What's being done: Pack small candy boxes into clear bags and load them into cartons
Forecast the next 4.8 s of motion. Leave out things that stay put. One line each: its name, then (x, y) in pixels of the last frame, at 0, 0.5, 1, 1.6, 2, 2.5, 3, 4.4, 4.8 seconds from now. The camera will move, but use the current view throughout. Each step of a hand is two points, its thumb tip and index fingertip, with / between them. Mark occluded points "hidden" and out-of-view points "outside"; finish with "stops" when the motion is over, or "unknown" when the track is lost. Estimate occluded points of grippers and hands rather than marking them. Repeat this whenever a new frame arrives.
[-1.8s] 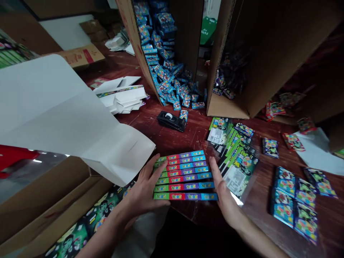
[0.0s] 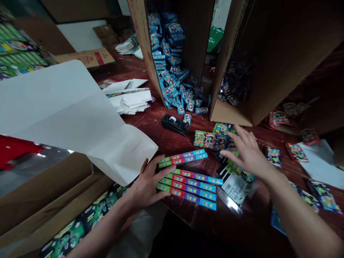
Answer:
stack of multicolored bagged candy packs: (188, 181) (183, 178) (183, 177) (184, 174) (187, 171) (184, 171) (123, 145) (133, 154) (133, 154)
clear candy bag with green printed card: (214, 140) (209, 140) (209, 140) (209, 140) (209, 140) (209, 140) (209, 140) (208, 136) (208, 173)
small purple candy box: hidden (224, 143) (224, 143) (224, 143) (224, 143) (224, 143) hidden hidden (219, 174)
small blue candy box: hidden (214, 142) (214, 142) (214, 142) (214, 142) (214, 142) hidden hidden (205, 179)
left hand: (168, 190)/(175, 166) (171, 192)/(175, 164) (171, 200)/(174, 167) (171, 193)/(172, 160) (172, 192)/(167, 157) (175, 196)/(163, 156) (111, 183)/(95, 181) (141, 172)/(132, 158) (196, 165)/(192, 155)
right hand: (222, 155)/(223, 139) (194, 198)/(191, 178) (191, 199)/(181, 173) (188, 202)/(180, 150) (212, 149)/(209, 129) (187, 190)/(175, 150) (139, 166)/(124, 123) (210, 146)/(211, 126) (218, 194)/(220, 152)

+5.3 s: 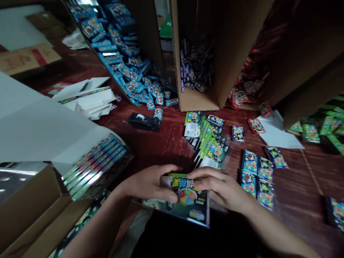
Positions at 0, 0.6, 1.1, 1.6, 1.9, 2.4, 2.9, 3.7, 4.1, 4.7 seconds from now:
clear candy bag with green printed card: (176, 199) (187, 187) (188, 194) (192, 195) (193, 192) (193, 190) (191, 190) (192, 195) (190, 199) (186, 197)
small purple candy box: hidden hidden (201, 180) (198, 184) (203, 182) (204, 181) (202, 181) (206, 185) (207, 187) hidden
left hand: (176, 202)/(183, 175) (191, 176)/(189, 166) (186, 194)/(183, 181) (193, 200)/(195, 186) (191, 195)/(193, 181) (192, 195)/(198, 180) (192, 195)/(195, 181) (191, 197)/(192, 186) (195, 199)/(192, 192) (195, 189)/(192, 184)
right hand: (203, 188)/(192, 190) (198, 174)/(197, 164) (198, 190)/(191, 179) (205, 202)/(212, 194) (207, 199)/(202, 187) (212, 200)/(204, 181) (209, 196)/(206, 186) (215, 186)/(204, 183) (212, 187)/(209, 191) (214, 181)/(204, 165)

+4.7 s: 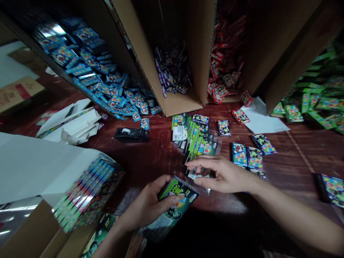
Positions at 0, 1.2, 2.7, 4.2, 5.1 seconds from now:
clear candy bag with green printed card: (171, 208) (160, 167) (169, 190) (170, 196) (147, 200)
small purple candy box: hidden hidden (177, 181) (185, 187) (177, 175)
small blue candy box: hidden hidden hidden (169, 197) (149, 201)
left hand: (181, 197)/(180, 192) (159, 154)/(153, 153) (171, 194)/(173, 178) (176, 223)/(177, 172) (163, 216)/(143, 177)
right hand: (197, 185)/(187, 171) (164, 183)/(173, 188) (198, 187)/(182, 182) (197, 183)/(190, 173) (176, 182)/(174, 179)

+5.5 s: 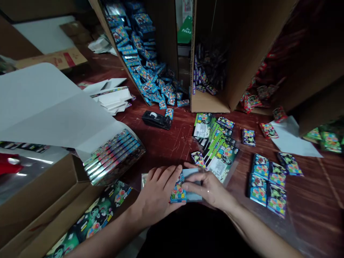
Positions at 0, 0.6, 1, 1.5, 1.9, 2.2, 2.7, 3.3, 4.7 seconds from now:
clear candy bag with green printed card: (172, 186) (161, 179) (160, 179) (161, 182) (165, 190) (166, 187) (166, 183) (164, 184) (168, 190)
small purple candy box: (198, 159) (198, 159) (198, 159) (197, 181) (201, 189) (196, 180) (198, 169) (199, 181) (195, 184)
small blue candy box: (178, 188) (215, 157) (208, 160) (211, 176) (215, 182) (212, 178) (214, 177) (216, 186) (211, 183)
left hand: (185, 203)/(182, 169) (170, 191)/(165, 163) (171, 194)/(165, 163) (172, 202)/(166, 164) (172, 217)/(170, 168) (173, 211)/(169, 166) (175, 202)/(168, 163) (173, 201)/(168, 164) (170, 211)/(172, 170)
right hand: (182, 188)/(181, 188) (217, 155)/(219, 162) (208, 178)/(197, 148) (210, 196)/(194, 167) (219, 205)/(199, 172) (207, 198)/(195, 167) (202, 187)/(206, 164) (207, 200)/(206, 174) (209, 201)/(199, 174)

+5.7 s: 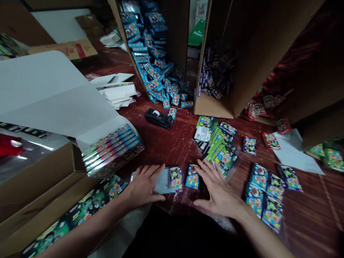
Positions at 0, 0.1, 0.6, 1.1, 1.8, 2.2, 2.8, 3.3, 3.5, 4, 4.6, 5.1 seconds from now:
clear candy bag with green printed card: (157, 181) (157, 180) (164, 186) (165, 181) (169, 182) (184, 188) (205, 197) (204, 200) (201, 200) (201, 200) (203, 200) (205, 200)
small purple candy box: (175, 178) (175, 178) (171, 186) (166, 182) (169, 182) hidden hidden hidden hidden hidden hidden hidden
small blue candy box: (193, 176) (193, 175) (193, 187) (199, 172) (186, 181) (192, 171) (208, 169) (207, 174) (201, 173) (203, 175) stops
left hand: (165, 197)/(167, 165) (166, 197)/(166, 165) (167, 213)/(172, 168) (172, 202)/(170, 161) (174, 203)/(175, 163) (193, 198)/(199, 177) (196, 171)/(198, 170) (203, 173)/(201, 172) (200, 167)/(197, 170) (197, 173)/(196, 174) (199, 179)/(199, 175) (200, 178)/(200, 173)
right hand: (195, 202)/(194, 167) (197, 195)/(193, 169) (202, 206)/(192, 179) (203, 188)/(204, 167) (198, 200)/(200, 175) (203, 184)/(204, 164) (221, 182)/(219, 172) (215, 173)/(212, 173) (211, 171)/(208, 172) (210, 175)/(208, 178) (212, 174)/(211, 175) (216, 185)/(213, 181)

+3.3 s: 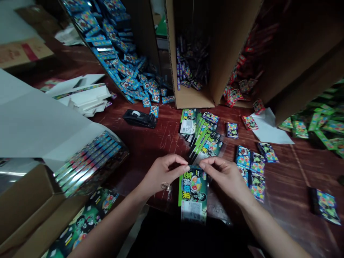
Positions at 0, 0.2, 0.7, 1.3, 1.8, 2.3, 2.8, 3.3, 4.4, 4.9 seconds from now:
left hand: (189, 168)/(188, 166) (186, 162)/(183, 166) (183, 169)/(183, 169) (186, 174)/(185, 170) (186, 173)/(186, 168) (188, 176)/(181, 162) (186, 172)/(185, 162) (190, 165)/(190, 166) (189, 164)/(190, 164) (192, 166)/(194, 167)
right hand: (201, 165)/(199, 165) (197, 164)/(195, 164) (196, 168)/(195, 171) (197, 166)/(197, 167) (202, 177)/(198, 173) (197, 165)/(199, 172) (198, 166)/(198, 170) (202, 168)/(199, 171) (198, 177)/(197, 171) (207, 172)/(207, 177)

